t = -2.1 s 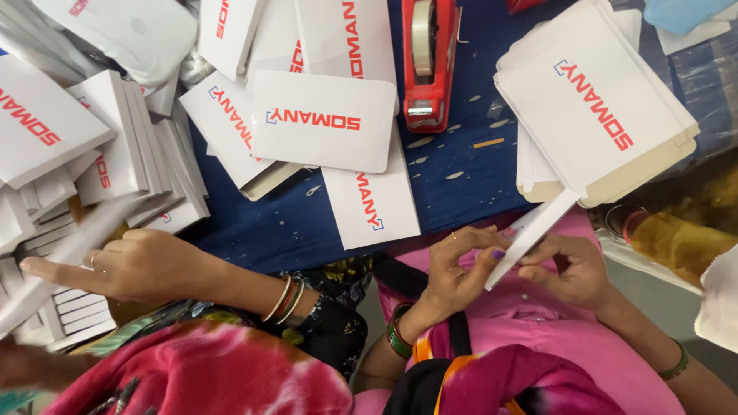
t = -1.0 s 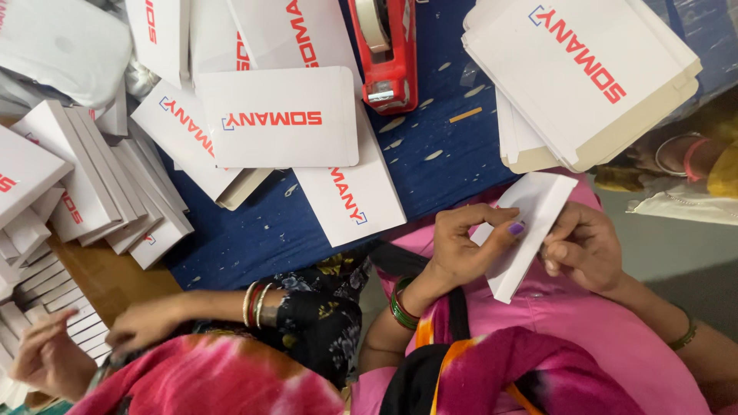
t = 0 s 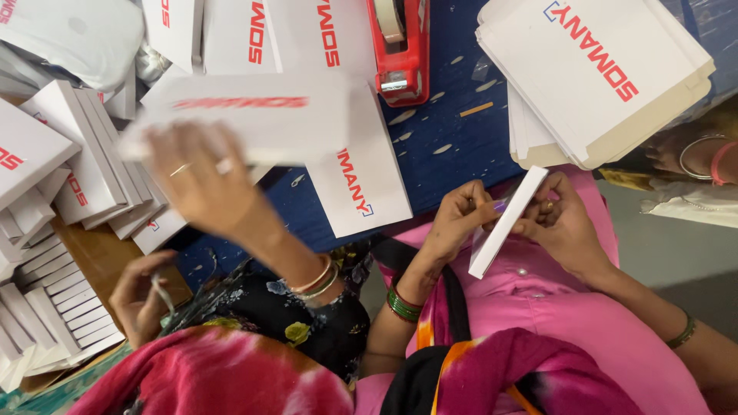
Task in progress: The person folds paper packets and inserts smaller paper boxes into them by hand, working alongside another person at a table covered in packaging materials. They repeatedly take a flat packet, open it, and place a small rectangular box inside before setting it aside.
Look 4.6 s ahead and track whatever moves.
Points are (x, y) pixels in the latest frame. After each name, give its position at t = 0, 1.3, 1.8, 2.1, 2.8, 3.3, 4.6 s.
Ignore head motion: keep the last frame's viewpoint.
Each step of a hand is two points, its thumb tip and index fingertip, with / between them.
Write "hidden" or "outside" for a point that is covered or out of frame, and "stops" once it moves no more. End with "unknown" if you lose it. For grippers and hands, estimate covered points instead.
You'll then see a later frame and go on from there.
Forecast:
white SOMANY paper packet: (505, 222) outside stops
white SOMANY paper packet: (594, 63) (594, 63) (594, 63) (594, 63) (594, 63) (641, 37) (564, 239)
left hand: (495, 207)/(483, 217) (435, 232)/(425, 222) (414, 184)/(402, 165) (429, 202)/(427, 188) (461, 222)/(466, 216) (461, 228)/(468, 225) (510, 271)/(534, 232)
right hand: (514, 221)/(537, 200) (451, 74)/(461, 12) (597, 153)/(608, 97) (614, 133)/(600, 101) (638, 119)/(620, 96) (693, 90)/(719, 72) (554, 289)/(538, 252)

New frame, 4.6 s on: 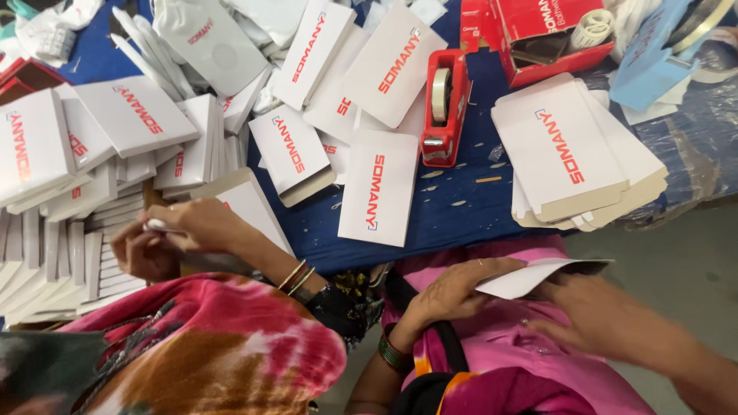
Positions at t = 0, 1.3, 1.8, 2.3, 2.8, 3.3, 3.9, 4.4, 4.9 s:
white SOMANY paper packet: (542, 278) (524, 250) (522, 223) (516, 229) (483, 223) (531, 228) (507, 234) (511, 206) (510, 211)
left hand: (494, 299)/(517, 264) (491, 286)/(548, 245) (475, 223)/(483, 200) (511, 263)/(505, 227) (466, 243)/(468, 231) (483, 243)/(484, 234) (461, 233)/(453, 204) (456, 250)/(456, 225) (454, 248)/(446, 214)
right hand: (529, 318)/(520, 289) (577, 248)/(545, 194) (584, 245)/(558, 193) (527, 249)/(550, 177) (535, 282)/(519, 218) (546, 238)/(548, 216) (542, 211)/(541, 190) (536, 233)/(536, 216) (524, 244)/(536, 213)

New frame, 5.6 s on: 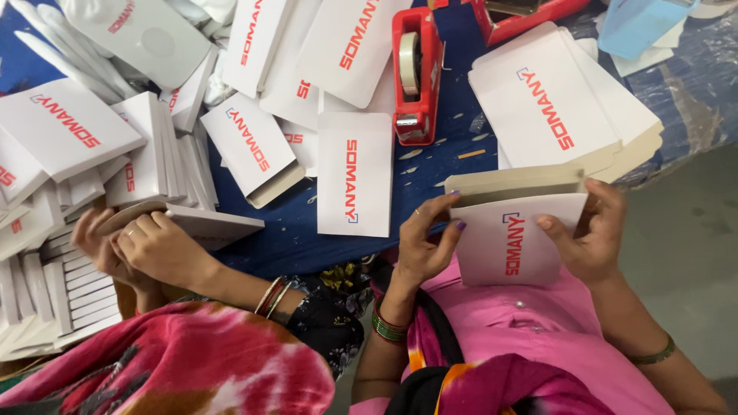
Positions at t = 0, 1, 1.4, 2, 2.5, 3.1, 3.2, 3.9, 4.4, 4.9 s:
white SOMANY paper packet: (514, 228) (487, 169) (483, 172) (494, 182) (500, 183) (494, 185) (494, 185) (441, 268) (438, 257) (438, 264)
red tape dispenser: (416, 76) (416, 76) (416, 76) (416, 76) (416, 76) (416, 76) (416, 76) (416, 76) (415, 70) (401, 67)
left hand: (461, 221)/(455, 196) (453, 177)/(443, 171) (439, 184)/(431, 176) (452, 197)/(440, 187) (452, 187)/(452, 174) (458, 202)/(454, 189) (458, 202)/(452, 195) (404, 305)/(393, 315) (403, 301)/(396, 310) (399, 296)/(391, 305)
right hand: (545, 219)/(590, 182) (529, 154)/(547, 131) (532, 149)/(538, 142) (535, 185)/(541, 163) (535, 170)/(533, 157) (537, 187)/(525, 174) (533, 181)/(524, 170) (425, 132)/(434, 101) (446, 68)/(453, 79) (470, 99)/(471, 111)

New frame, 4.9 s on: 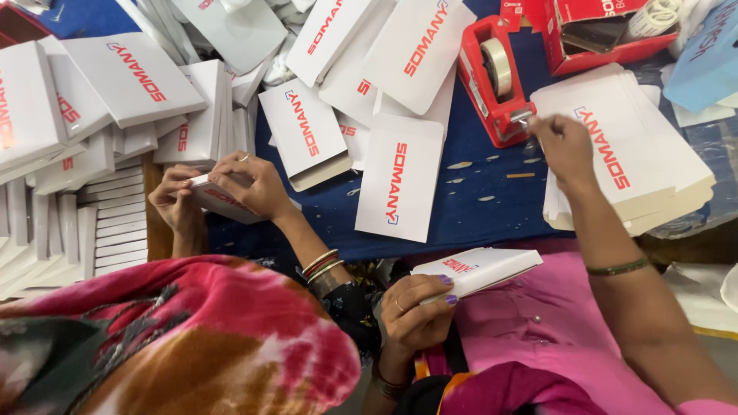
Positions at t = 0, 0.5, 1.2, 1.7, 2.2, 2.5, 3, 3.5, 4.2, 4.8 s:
white SOMANY paper packet: (475, 272) (491, 267) (535, 204) (518, 197) (503, 205) (571, 114) (452, 38) stops
white SOMANY paper packet: (602, 148) (602, 148) (602, 148) (602, 148) (602, 148) (602, 148) (602, 148) (602, 148) (523, 202) (573, 245)
left hand: (454, 291)/(449, 297) (442, 220)/(444, 213) (475, 143)/(486, 121) (464, 94)/(481, 87) (486, 220)/(470, 192) (490, 227)/(460, 191) (513, 302)/(517, 270) (539, 298)/(544, 265) (513, 248)/(504, 217) (525, 270)/(552, 246)
right hand: (535, 118)/(532, 130) (559, 159)/(554, 157) (563, 225)/(567, 205) (537, 210)/(596, 153) (525, 211)/(535, 183) (582, 156)/(584, 133) (479, 133)/(481, 105) (588, 223)/(614, 187) (634, 239)/(639, 216) (583, 256)/(605, 227)

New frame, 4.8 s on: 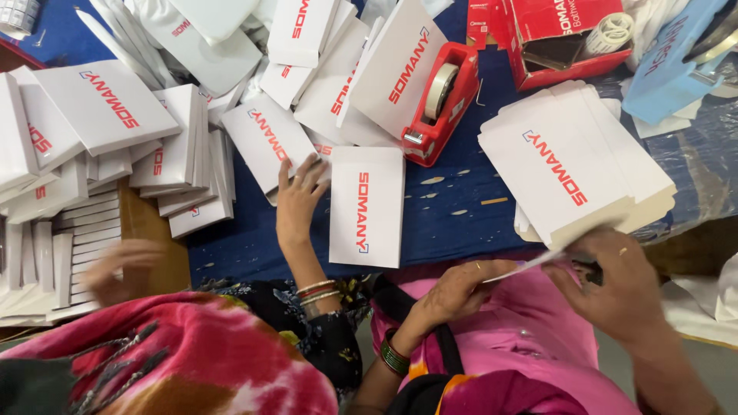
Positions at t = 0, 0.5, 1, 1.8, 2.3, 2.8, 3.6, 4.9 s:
white SOMANY paper packet: (536, 263) (551, 278) (568, 288) (547, 229) (519, 232) (495, 211) (486, 209) (473, 233)
left hand: (494, 288)/(516, 264) (497, 323)/(531, 270) (508, 299)/(574, 254) (500, 252)/(510, 214) (516, 274)/(499, 213) (463, 231)/(466, 224) (463, 245)/(458, 225) (436, 232)/(436, 214)
right hand: (544, 274)/(563, 245) (552, 303)/(544, 282) (594, 322)/(570, 292) (634, 220)/(566, 172) (552, 234)/(531, 176) (570, 237)/(529, 184) (496, 235)/(501, 221) (499, 270)/(507, 237)

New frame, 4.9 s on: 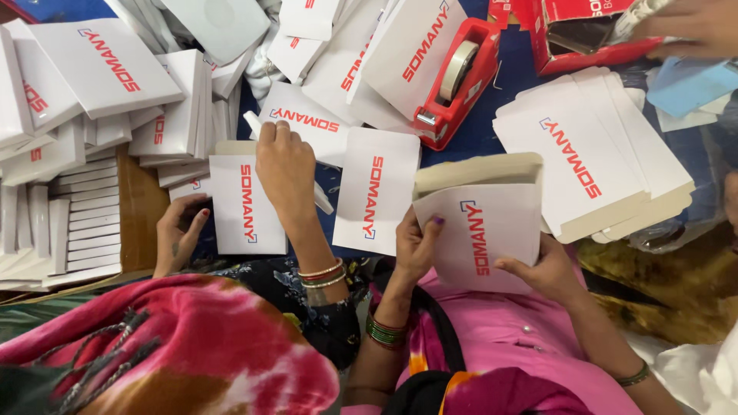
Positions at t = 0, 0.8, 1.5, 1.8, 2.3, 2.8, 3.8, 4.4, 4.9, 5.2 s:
white SOMANY paper packet: (479, 225) (524, 203) (509, 187) (511, 190) (524, 201) (514, 201) (516, 207) (508, 198) (512, 198) (515, 201)
left hand: (441, 222)/(442, 204) (483, 202)/(478, 189) (461, 192)/(460, 185) (460, 194)/(447, 175) (477, 215)/(462, 201) (471, 203)/(477, 189) (465, 210)/(471, 197) (484, 210)/(476, 201) (476, 212)/(464, 207) (481, 216)/(465, 210)
right hand: (502, 264)/(512, 231) (553, 209)/(591, 183) (561, 180)/(567, 175) (573, 187)/(579, 162) (567, 210)/(564, 195) (558, 200)/(556, 184) (567, 208)/(560, 202) (558, 197)/(562, 190) outside outside

